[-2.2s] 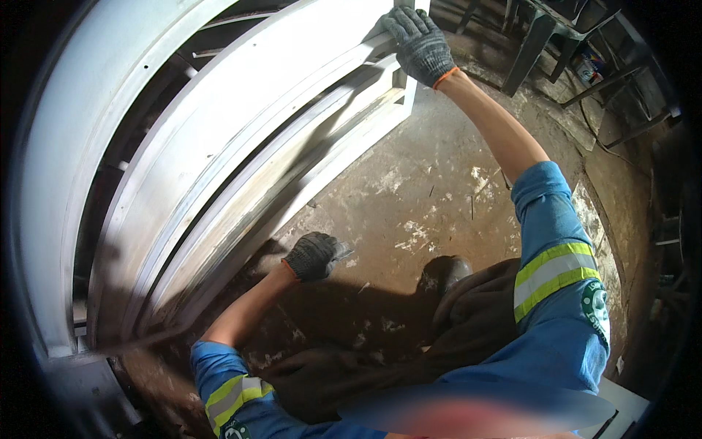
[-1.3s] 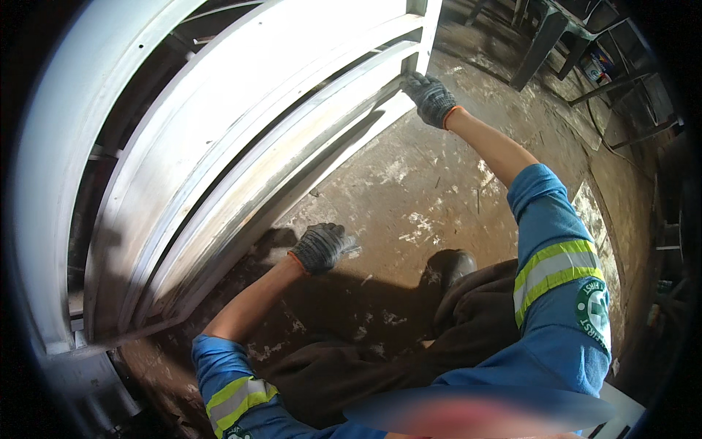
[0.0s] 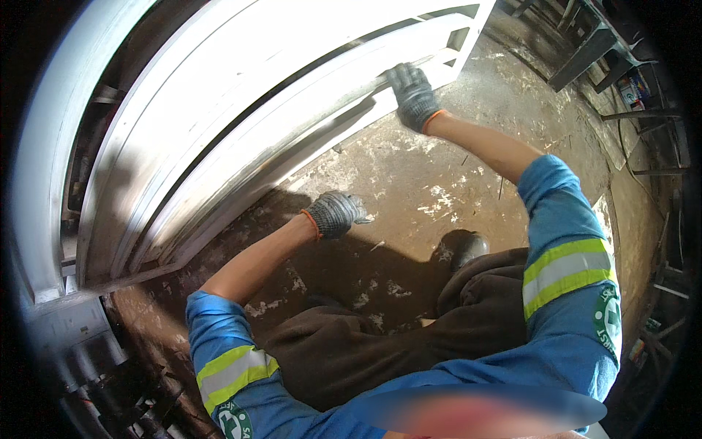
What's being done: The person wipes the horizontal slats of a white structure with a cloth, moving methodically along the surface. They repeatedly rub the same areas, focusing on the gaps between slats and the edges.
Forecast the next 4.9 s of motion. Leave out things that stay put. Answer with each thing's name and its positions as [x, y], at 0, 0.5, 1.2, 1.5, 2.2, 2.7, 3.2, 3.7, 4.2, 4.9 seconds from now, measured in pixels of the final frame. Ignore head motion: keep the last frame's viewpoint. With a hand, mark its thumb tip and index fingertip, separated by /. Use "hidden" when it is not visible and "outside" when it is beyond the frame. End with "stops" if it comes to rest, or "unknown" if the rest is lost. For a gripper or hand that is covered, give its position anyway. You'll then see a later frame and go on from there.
dark gray sanding pad with yellow edge: [361, 216] [345, 212] [371, 101] [395, 67] [406, 49] [443, 30] [352, 90] [387, 56] [438, 28] [411, 37]
left hand: [346, 219]/[365, 217] [337, 215]/[348, 210] [303, 117]/[305, 97] [226, 69]/[217, 22] [202, 48]/[169, 35] [199, 50]/[161, 39] [204, 45]/[168, 31] stops
right hand: [399, 98]/[393, 68] [344, 185]/[332, 174] [383, 107]/[373, 89] [404, 70]/[390, 46] [430, 54]/[412, 30] [448, 46]/[437, 14] [354, 100]/[343, 75] [394, 65]/[385, 44] [453, 34]/[444, 13] [417, 44]/[398, 32]

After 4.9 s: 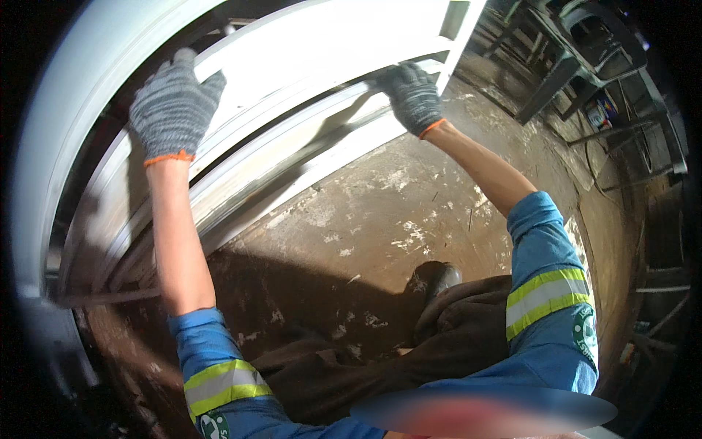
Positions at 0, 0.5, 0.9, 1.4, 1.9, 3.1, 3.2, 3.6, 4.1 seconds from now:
dark gray sanding pad with yellow edge: [387, 82] [395, 79] [386, 87] [421, 70] [421, 72] [391, 83] [381, 89] [417, 69] [383, 86]
right hand: [392, 89]/[376, 78] [401, 87]/[393, 66] [403, 90]/[393, 77] [428, 81]/[422, 63] [425, 78]/[409, 67] [405, 87]/[396, 69] [397, 95]/[389, 72] [427, 75]/[410, 63] [395, 92]/[378, 77]

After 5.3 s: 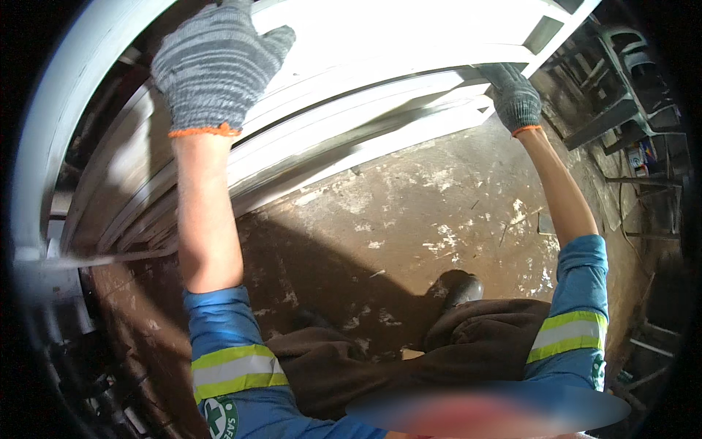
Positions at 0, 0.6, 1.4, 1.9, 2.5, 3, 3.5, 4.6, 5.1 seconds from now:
dark gray sanding pad with yellow edge: [487, 74] [492, 75] [488, 75] [426, 94] [485, 74] [396, 98] [489, 76] [426, 94] [380, 109]
left hand: [277, 26]/outside [268, 25]/outside [268, 31]/outside [270, 27]/outside [268, 29]/outside [272, 30]/[228, 2] [273, 29]/outside [417, 112]/[415, 75] [356, 115]/[362, 85]
right hand: [500, 82]/[489, 64] [495, 88]/[490, 67] [497, 85]/[486, 65] [423, 100]/[431, 73] [490, 78]/[494, 61] [410, 106]/[411, 72] [496, 84]/[497, 63] [431, 103]/[420, 76] [451, 96]/[442, 67]

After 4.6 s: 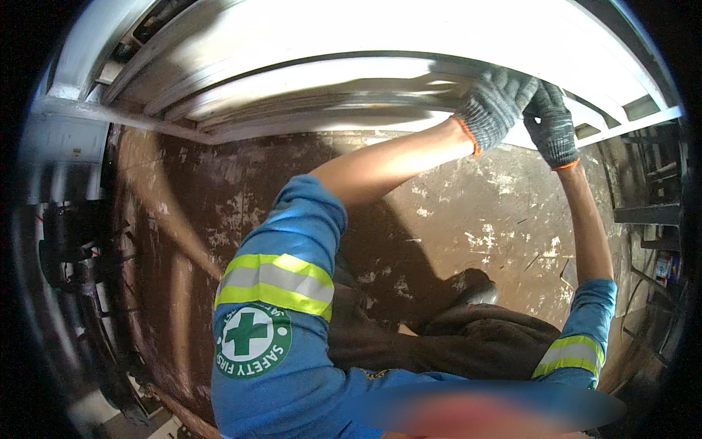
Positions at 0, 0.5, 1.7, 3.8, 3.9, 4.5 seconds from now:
dark gray sanding pad with yellow edge: [529, 99] [487, 92] hidden [470, 158] [466, 151] [300, 97]
left hand: [516, 110]/[527, 79] [462, 86]/[479, 63] [428, 146]/[440, 115] [439, 145]/[466, 137] [433, 140]/[462, 130] [280, 110]/[290, 86]
right hand: [528, 109]/[529, 82] [545, 113]/[549, 85] [198, 166]/[187, 155] [531, 90]/[526, 68] [530, 90]/[526, 68] [487, 90]/[486, 64]

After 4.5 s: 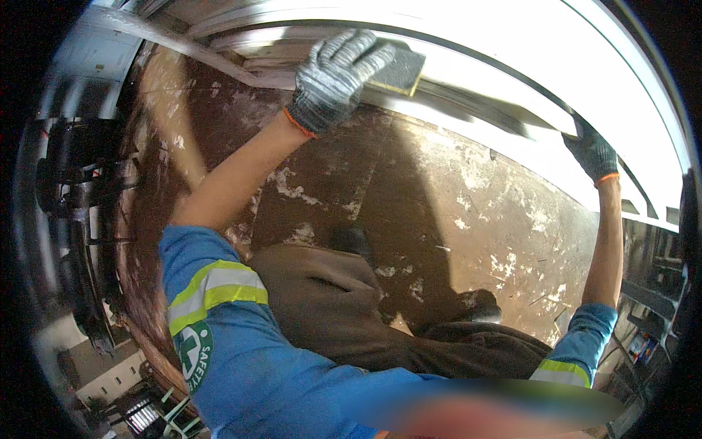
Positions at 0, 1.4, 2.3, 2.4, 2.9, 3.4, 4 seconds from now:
dark gray sanding pad with yellow edge: [396, 69] [380, 54] [381, 56] [380, 55] [375, 57] [284, 39] [246, 43]
left hand: [366, 74]/[389, 53] [352, 56]/[369, 35] [348, 66]/[369, 36] [349, 64]/[369, 35] [339, 62]/[360, 40] [274, 52]/[278, 32] [239, 55]/[237, 40]
right hand: [565, 136]/[573, 112] [572, 140]/[578, 116] [573, 142]/[580, 117] [574, 142]/[581, 118] [540, 123]/[546, 95] [533, 119]/[539, 90] [535, 118]/[542, 93]

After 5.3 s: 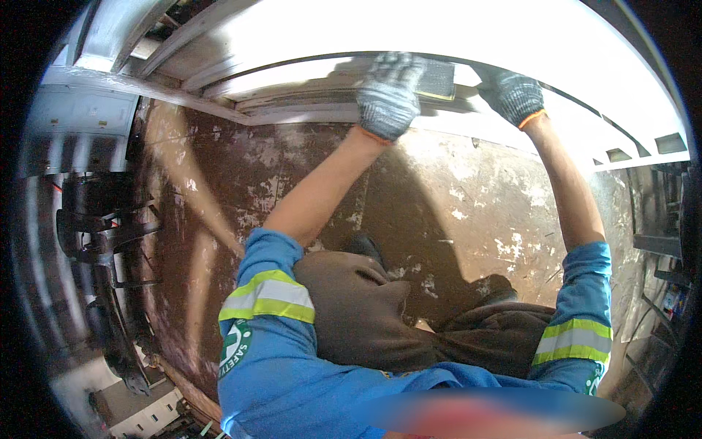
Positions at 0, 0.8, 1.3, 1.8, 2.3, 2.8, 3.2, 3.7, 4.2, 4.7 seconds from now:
dark gray sanding pad with yellow edge: [432, 79] [283, 11] [259, 12] [228, 15] [207, 36] [190, 50] [216, 34] [236, 24] [210, 34] [210, 36]
left hand: [406, 87]/[416, 63] [238, 36]/[244, 22] [254, 36]/[254, 24] [244, 49]/[245, 34] [218, 61]/[222, 44] [160, 68]/[167, 48] [222, 22]/[215, 6] [215, 31]/[203, 14] [201, 32]/[199, 22] [210, 38]/[209, 20]
right hand: [481, 79]/[478, 62] [597, 135]/[613, 114] [385, 99]/[380, 53] [253, 98]/[249, 75] [245, 83]/[243, 61] [207, 102]/[207, 83] [251, 83]/[251, 65] [394, 80]/[374, 51] [612, 145]/[612, 117] [609, 145]/[621, 124]

